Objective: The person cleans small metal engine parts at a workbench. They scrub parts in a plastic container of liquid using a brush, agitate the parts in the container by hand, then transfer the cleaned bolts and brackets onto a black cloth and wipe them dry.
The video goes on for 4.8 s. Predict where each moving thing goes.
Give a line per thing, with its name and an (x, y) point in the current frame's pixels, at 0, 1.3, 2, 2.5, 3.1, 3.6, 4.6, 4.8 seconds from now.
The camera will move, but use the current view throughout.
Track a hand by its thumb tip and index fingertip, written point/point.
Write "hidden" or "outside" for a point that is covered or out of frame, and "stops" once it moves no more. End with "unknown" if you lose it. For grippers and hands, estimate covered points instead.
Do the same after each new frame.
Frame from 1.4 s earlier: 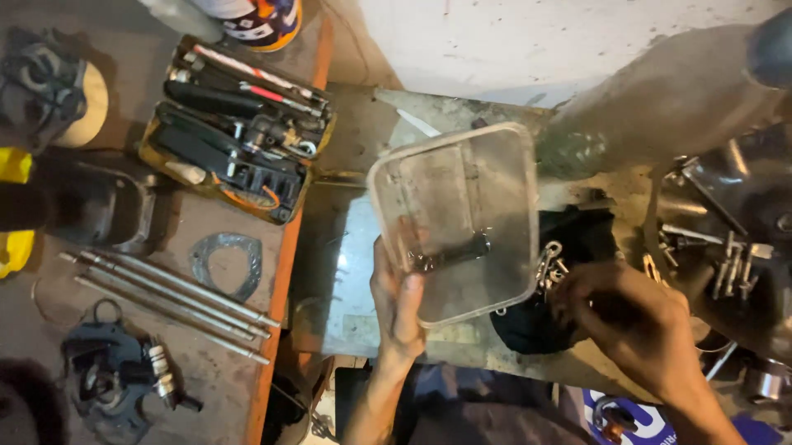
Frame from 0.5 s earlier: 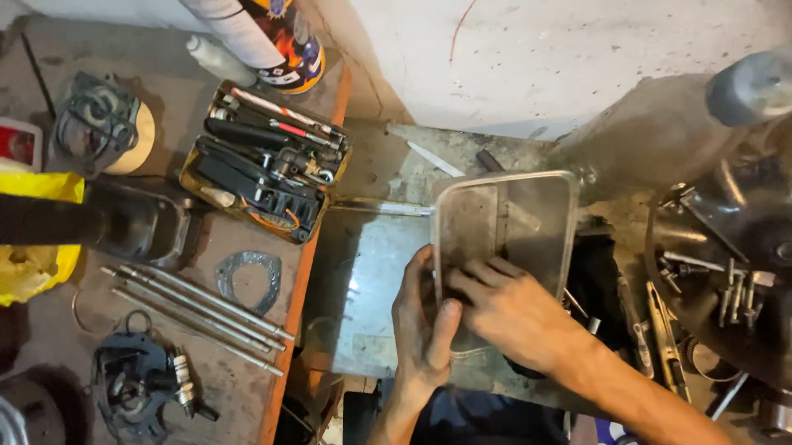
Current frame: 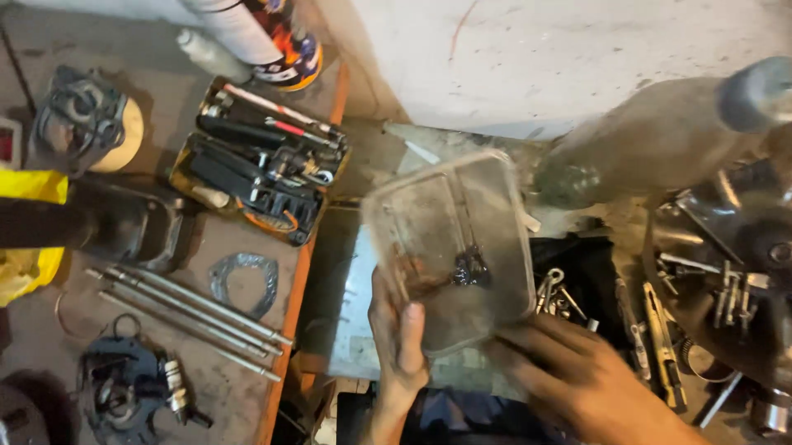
clear plastic container: (450, 250) (467, 257) (473, 262) (426, 258) (424, 250) stops
black cloth: (577, 282) (577, 282) (577, 282) (577, 282) (575, 290) (581, 297) (612, 280) (600, 267)
left hand: (421, 304)/(404, 252) (447, 309)/(424, 252) (437, 315)/(410, 253) (399, 296)/(382, 269) (418, 355)/(415, 350) (486, 360)/(520, 325) (550, 336)/(543, 291) (529, 347)/(534, 308)
right hand: (529, 402)/(491, 347) (539, 342)/(517, 299) (471, 337)/(460, 321) (568, 317)/(557, 296) (574, 395)/(558, 365) (565, 405)/(552, 365) (595, 347)/(617, 317) (540, 324)/(554, 270)

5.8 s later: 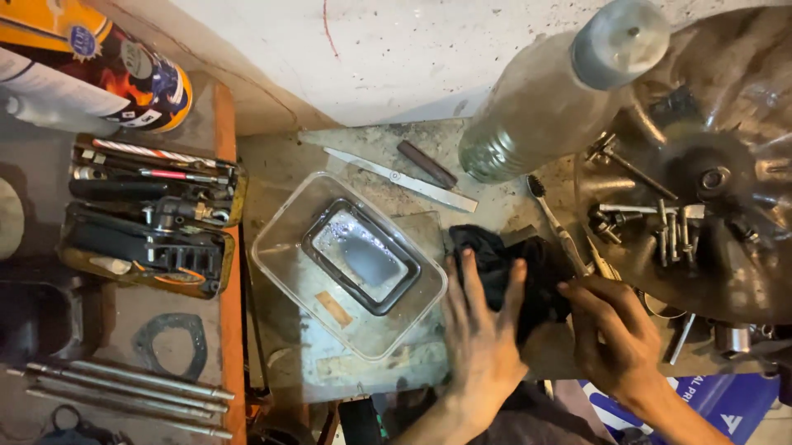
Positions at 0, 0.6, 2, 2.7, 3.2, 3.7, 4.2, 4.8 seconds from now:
black cloth: (507, 278) (517, 281) (491, 290) (511, 331) (480, 335) (518, 311) (522, 330) (532, 347)
left hand: (534, 348)/(504, 263) (526, 295)/(505, 302) (501, 321)/(468, 265) (552, 410)/(560, 328) (434, 312)/(470, 254) (499, 331)/(509, 268) (518, 330)/(496, 249) (496, 342)/(485, 236)
right hand: (577, 300)/(569, 287) (564, 308)/(566, 298) (536, 340)/(542, 315) (509, 393)/(478, 352) (496, 371)/(455, 322) (515, 345)/(473, 296) (525, 386)/(489, 331) (522, 383)/(486, 335)

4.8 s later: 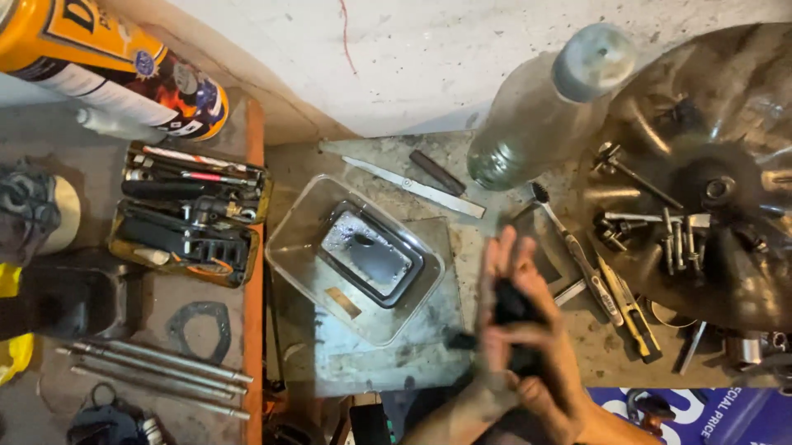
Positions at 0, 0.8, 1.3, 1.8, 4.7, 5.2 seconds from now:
black cloth: (514, 324) (521, 320) (515, 363) (515, 336) outside outside
left hand: (494, 333)/(490, 239) (532, 353)/(519, 270) (525, 444)/(504, 402) (475, 307)/(498, 251) (773, 136)/(756, 139) (739, 117)/outside
right hand: (524, 379)/(490, 333) (546, 373)/(515, 323) (544, 375)/(514, 316) (518, 363)/(496, 304) unknown

